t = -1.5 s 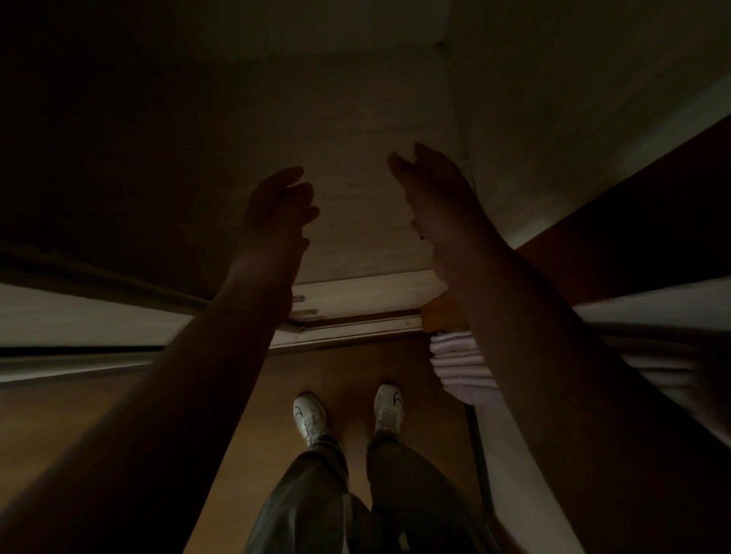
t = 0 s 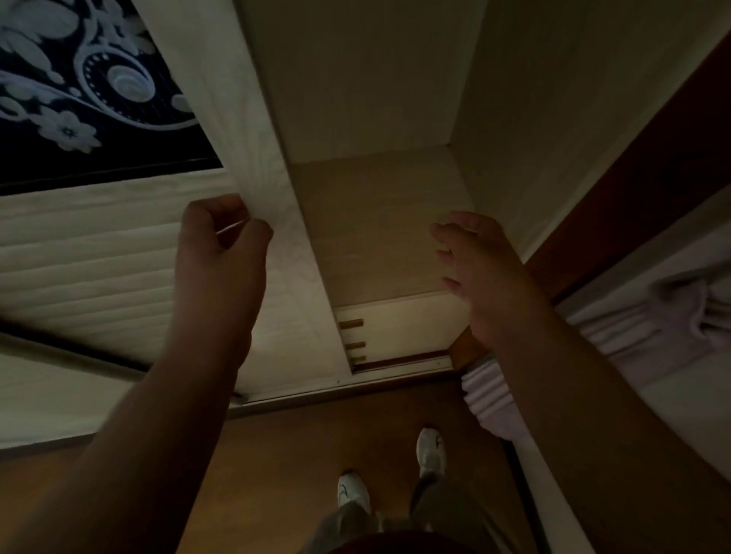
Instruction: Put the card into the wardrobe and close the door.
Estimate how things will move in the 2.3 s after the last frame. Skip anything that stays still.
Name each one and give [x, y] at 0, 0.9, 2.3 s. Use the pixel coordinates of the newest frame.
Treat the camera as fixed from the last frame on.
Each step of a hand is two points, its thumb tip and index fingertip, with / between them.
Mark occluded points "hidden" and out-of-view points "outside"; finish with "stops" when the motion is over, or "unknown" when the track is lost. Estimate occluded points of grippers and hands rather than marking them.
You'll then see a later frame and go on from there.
white sliding wardrobe door with black floral panel: [143, 211] [299, 199] [419, 191]
left hand: [262, 218]/[245, 198] [495, 208]/[467, 161] [662, 213]/[632, 146]
right hand: [432, 221]/[445, 211] [543, 233]/[550, 223] [658, 227]/[652, 216]

